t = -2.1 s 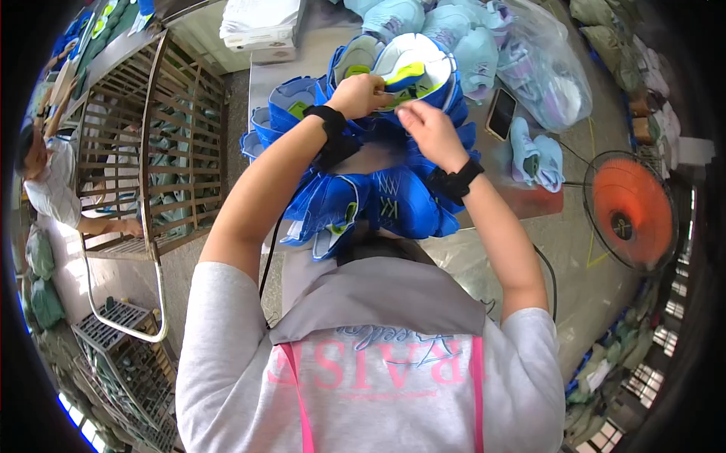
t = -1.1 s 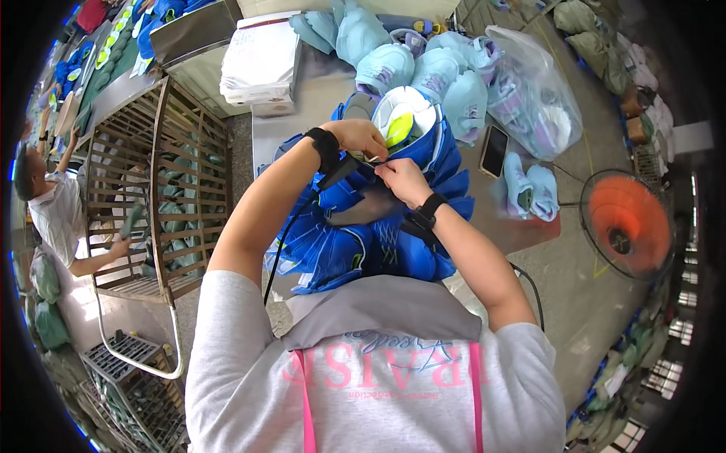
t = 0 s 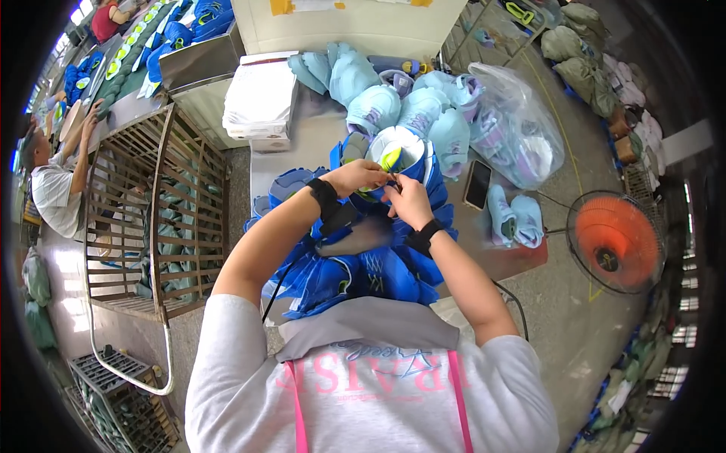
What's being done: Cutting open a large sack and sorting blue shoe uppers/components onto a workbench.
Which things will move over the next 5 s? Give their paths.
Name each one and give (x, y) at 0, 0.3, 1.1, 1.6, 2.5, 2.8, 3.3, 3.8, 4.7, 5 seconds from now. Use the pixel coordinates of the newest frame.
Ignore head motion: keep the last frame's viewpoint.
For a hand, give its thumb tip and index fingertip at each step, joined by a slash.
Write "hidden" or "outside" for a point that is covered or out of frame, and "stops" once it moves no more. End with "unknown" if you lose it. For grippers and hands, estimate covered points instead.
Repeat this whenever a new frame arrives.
stack of blue shoe uppers: (297, 238) (297, 238) (297, 238) (280, 244) (251, 240) (246, 231) (256, 215) (255, 212) (101, 193) (82, 165)
small black thread snips: (394, 185) (436, 169) (491, 222) (363, 263) hidden hidden hidden hidden hidden hidden
left hand: (387, 176)/(388, 184) (406, 177)/(407, 174) (329, 275)/(334, 238) (315, 324)/(302, 290) (254, 275)/(250, 252) (250, 276)/(246, 245) (256, 273)/(238, 222) (253, 254)/(244, 210) (148, 258)/(112, 224) (124, 232)/(93, 201)
right hand: (387, 185)/(386, 185) (418, 166)/(418, 175) (495, 205)/(492, 198) (355, 274)/(348, 254) (353, 289)/(354, 286) (347, 284)/(336, 275) (301, 162)/(314, 148) (299, 180)/(297, 172) (138, 179)/(132, 175) (123, 151)/(114, 148)

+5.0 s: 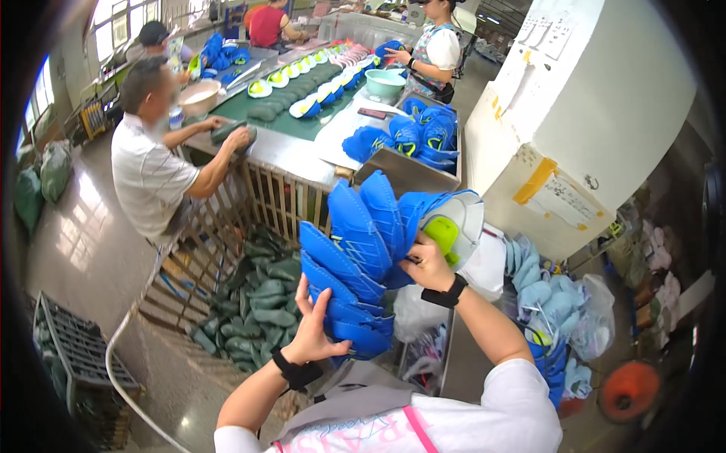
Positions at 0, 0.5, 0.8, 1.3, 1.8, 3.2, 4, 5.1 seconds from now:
stack of blue shoe uppers: (365, 243) (368, 92) (376, 94) (375, 119) (356, 124) (395, 134) stops
stack of blue shoe uppers: (549, 362) (549, 362) (549, 362) (549, 362) (549, 362) (549, 362) (538, 385) (518, 414)
small black thread snips: hidden (401, 84) hidden hidden hidden (471, 381) hidden (517, 337)
white tie cord: (542, 324) (542, 324) (542, 324) (542, 324) (542, 324) (542, 324) (509, 400) outside
left hand: (350, 341)/(327, 285) (353, 128)/(342, 86) (358, 116)/(353, 84) (357, 139)/(359, 120) (352, 142)/(352, 138) (432, 404)/(445, 399) (532, 333)/(543, 322) (457, 427)/(456, 424)
right hand: (404, 262)/(396, 251) (393, 92)/(390, 81) (393, 91)/(393, 87) (392, 116)/(387, 115) (386, 110)/(381, 109) (449, 381)/(451, 377) (474, 411)/(485, 404) outside

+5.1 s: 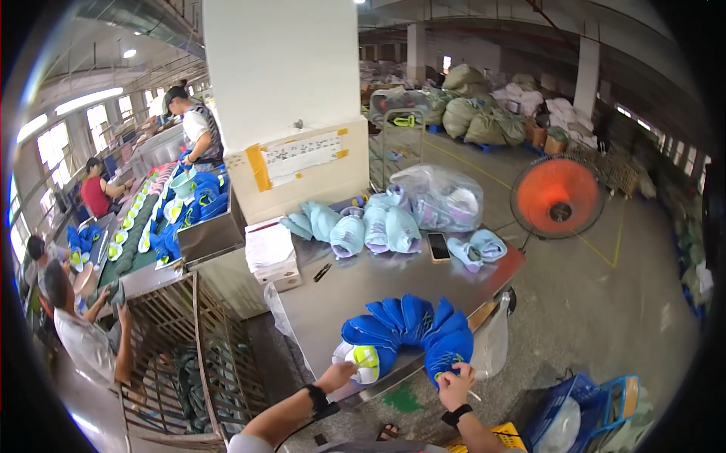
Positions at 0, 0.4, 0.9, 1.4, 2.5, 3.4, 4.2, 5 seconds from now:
stack of blue shoe uppers: (411, 323) (275, 440) hidden hidden hidden hidden hidden (48, 280)
white tie cord: (470, 392) (350, 414) hidden hidden hidden hidden hidden (58, 279)
left hand: (354, 372)/(356, 371) outside unknown
right hand: (440, 380)/(443, 381) (368, 398)/(369, 407) unknown

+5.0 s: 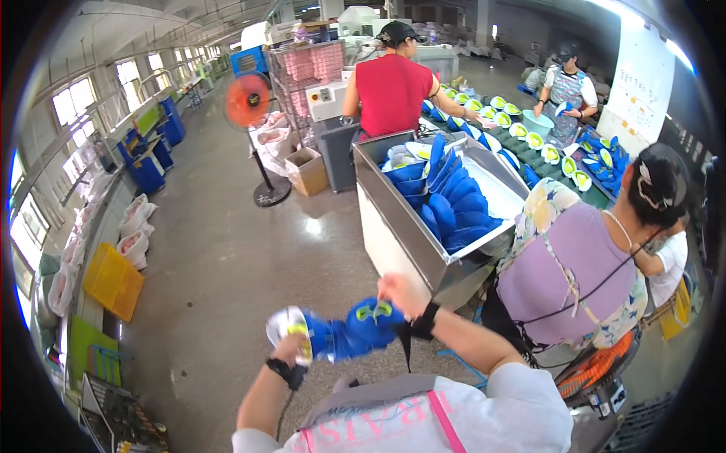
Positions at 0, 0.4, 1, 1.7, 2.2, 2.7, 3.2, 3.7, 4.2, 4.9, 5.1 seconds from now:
stack of blue shoe uppers: (338, 334) (388, 88) (453, 168) (452, 180) hidden hidden hidden hidden hidden hidden hidden
white tie cord: (380, 302) (473, 120) (482, 195) (391, 196) (328, 290) (317, 373) (375, 445) outside outside outside (611, 436)
left hand: (303, 338)/(307, 340) (357, 128)/(364, 131) (424, 159)/(426, 160) (369, 203)/(372, 208) (320, 281)/(323, 278) (348, 364)/(353, 367) (387, 415)/(389, 411) (404, 451)/(405, 447) outside (591, 452)/(584, 452) (620, 425)/(615, 424)
right hand: (381, 287)/(382, 294) (501, 113)/(491, 125) (464, 200)/(465, 204) (378, 218)/(388, 215) (325, 299)/(329, 302) (281, 377)/(283, 367) (279, 430)/(277, 429) outside outside outside (602, 450)/(599, 452)

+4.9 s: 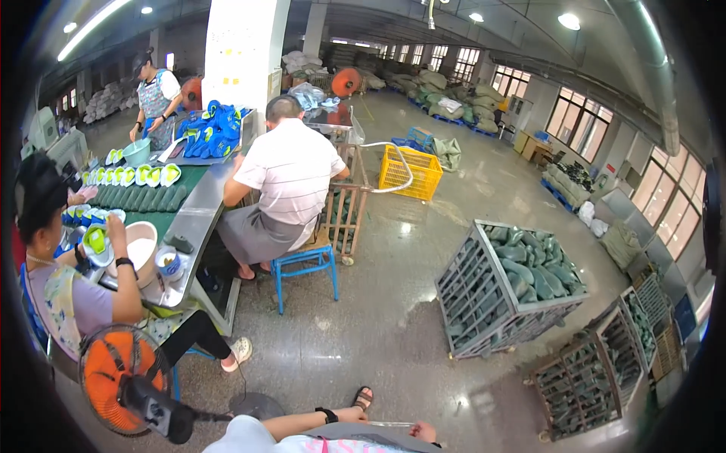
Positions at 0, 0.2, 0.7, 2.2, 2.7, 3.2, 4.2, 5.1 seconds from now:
white tie cord: (391, 425) (404, 368) (393, 268) (422, 152) (411, 150) hidden hidden hidden
left hand: (371, 421)/(366, 422) (385, 363)/(379, 365) (387, 255)/(388, 261) (423, 152)/(423, 152) (411, 149)/(409, 150) (408, 154)/(408, 156) (414, 180)/(413, 185) (412, 181)/(413, 182)
right hand: (419, 421)/(416, 424) (425, 376)/(424, 380) (407, 274)/(405, 271) (422, 151)/(421, 153) (411, 150)/(411, 152) (405, 170)/(405, 172) (406, 165)/(404, 168) (402, 166)/(402, 167)

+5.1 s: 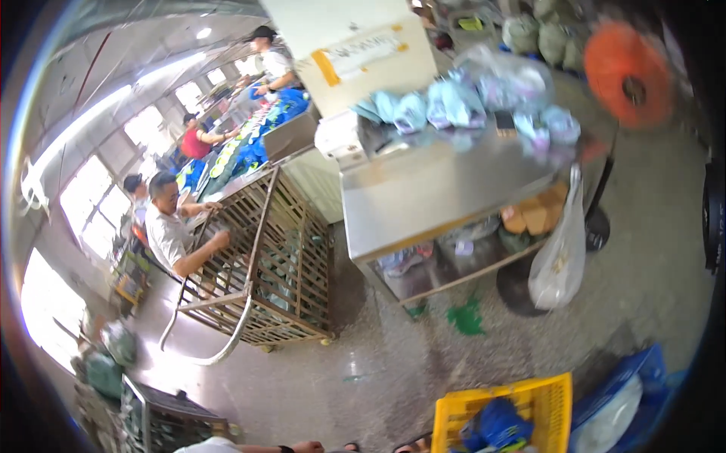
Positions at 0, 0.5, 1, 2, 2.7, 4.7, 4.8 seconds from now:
tied bundle of blue shoe uppers: (497, 428) (496, 363) (435, 114) (405, 147) (423, 186) (431, 149) (431, 154)
white tie cord: hidden (371, 422) (363, 319) hidden hidden hidden hidden
left hand: (325, 445)/(325, 447) (357, 410)/(357, 411) (338, 310)/(342, 310) (409, 168)/(373, 166) (414, 242)/(400, 238) (423, 149)/(423, 146) (425, 152)/(426, 150)
right hand: (541, 434)/(543, 432) (692, 290)/(692, 295) (434, 34)/(430, 35) (357, 91)/(360, 93) (500, 234)/(506, 239) (451, 120)/(447, 117) (445, 130)/(442, 128)

